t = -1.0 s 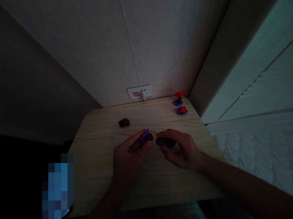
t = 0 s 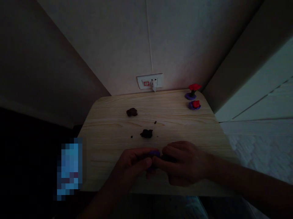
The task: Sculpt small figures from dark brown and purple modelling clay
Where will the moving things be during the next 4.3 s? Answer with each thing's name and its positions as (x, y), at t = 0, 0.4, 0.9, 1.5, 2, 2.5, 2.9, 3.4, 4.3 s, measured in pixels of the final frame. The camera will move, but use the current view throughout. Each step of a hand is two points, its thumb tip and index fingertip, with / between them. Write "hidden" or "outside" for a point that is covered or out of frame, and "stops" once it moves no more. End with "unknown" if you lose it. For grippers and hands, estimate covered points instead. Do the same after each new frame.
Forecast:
purple and brown clay piece: (153, 155) (153, 156) (153, 154) (152, 152) (154, 148) (153, 147) (152, 148) (150, 149) (150, 151)
dark brown clay roll: (168, 159) (167, 158) (168, 156) (166, 154) (166, 152) (166, 152) (166, 151) (167, 149) (166, 148)
left hand: (155, 159)/(159, 153) (153, 160)/(159, 152) (152, 159)/(157, 150) (151, 152)/(156, 148) (154, 147)/(157, 143) (152, 145)/(155, 143) (149, 144)/(153, 143) (155, 153)/(157, 145) (153, 156)/(156, 142)
right hand: (166, 171)/(153, 161) (165, 171)/(153, 163) (166, 167)/(155, 160) (165, 163)/(150, 155) (163, 162)/(154, 153) (164, 163)/(154, 153) (164, 162)/(154, 153) (165, 160)/(154, 151) (165, 158)/(153, 149)

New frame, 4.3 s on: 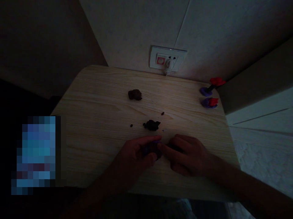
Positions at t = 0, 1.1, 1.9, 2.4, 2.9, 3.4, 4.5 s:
purple and brown clay piece: (153, 147) (162, 94) (169, 106) (167, 107) (167, 106) (143, 91) (158, 98)
dark brown clay roll: (174, 147) (171, 104) (170, 98) (170, 98) (170, 98) (168, 103) (171, 106)
left hand: (158, 155)/(162, 138) (165, 95)/(161, 89) (167, 107)/(166, 103) (165, 104)/(164, 103) (170, 113)/(166, 102) (147, 92)/(143, 89) (162, 101)/(159, 92)
right hand: (170, 157)/(159, 146) (173, 102)/(172, 86) (167, 110)/(159, 108) (167, 114)/(159, 105) (172, 106)/(166, 112) (167, 106)/(168, 95) (165, 111)/(162, 102)

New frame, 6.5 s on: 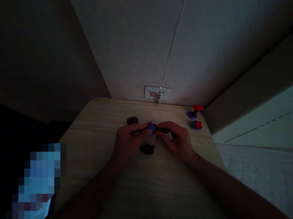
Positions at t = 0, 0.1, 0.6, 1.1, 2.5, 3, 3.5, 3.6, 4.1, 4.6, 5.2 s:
brown clay lump: (133, 120) (133, 120) (133, 120) (133, 120) (133, 120) (132, 122) (156, 130) (158, 132) (160, 133) (162, 128) (165, 119)
left hand: (152, 130)/(150, 124) (152, 130)/(151, 124) (152, 130)/(151, 124) (148, 127)/(147, 123) (118, 115)/(121, 114) (135, 122)/(134, 117) (155, 131)/(156, 123) (159, 134)/(161, 127) (159, 132)/(157, 123) (162, 128)/(161, 124) (164, 116)/(163, 125)
right hand: (157, 134)/(156, 128) (157, 134)/(156, 128) (156, 135)/(155, 129) (155, 134)/(156, 128) (147, 154)/(146, 146) (149, 152)/(148, 143) (156, 140)/(161, 122) (157, 140)/(159, 128) (162, 136)/(161, 131) (164, 132)/(163, 126) (169, 120)/(167, 117)

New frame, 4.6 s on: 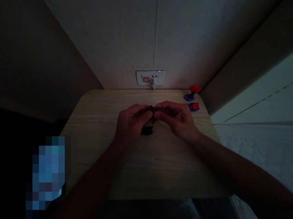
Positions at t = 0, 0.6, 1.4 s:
brown clay lump: (153, 111) (155, 101) (154, 104)
left hand: (154, 111)/(153, 108) (155, 99)/(154, 108) (153, 103)/(153, 105)
right hand: (154, 115)/(155, 109) (159, 101)/(159, 99) (152, 109)/(155, 105)

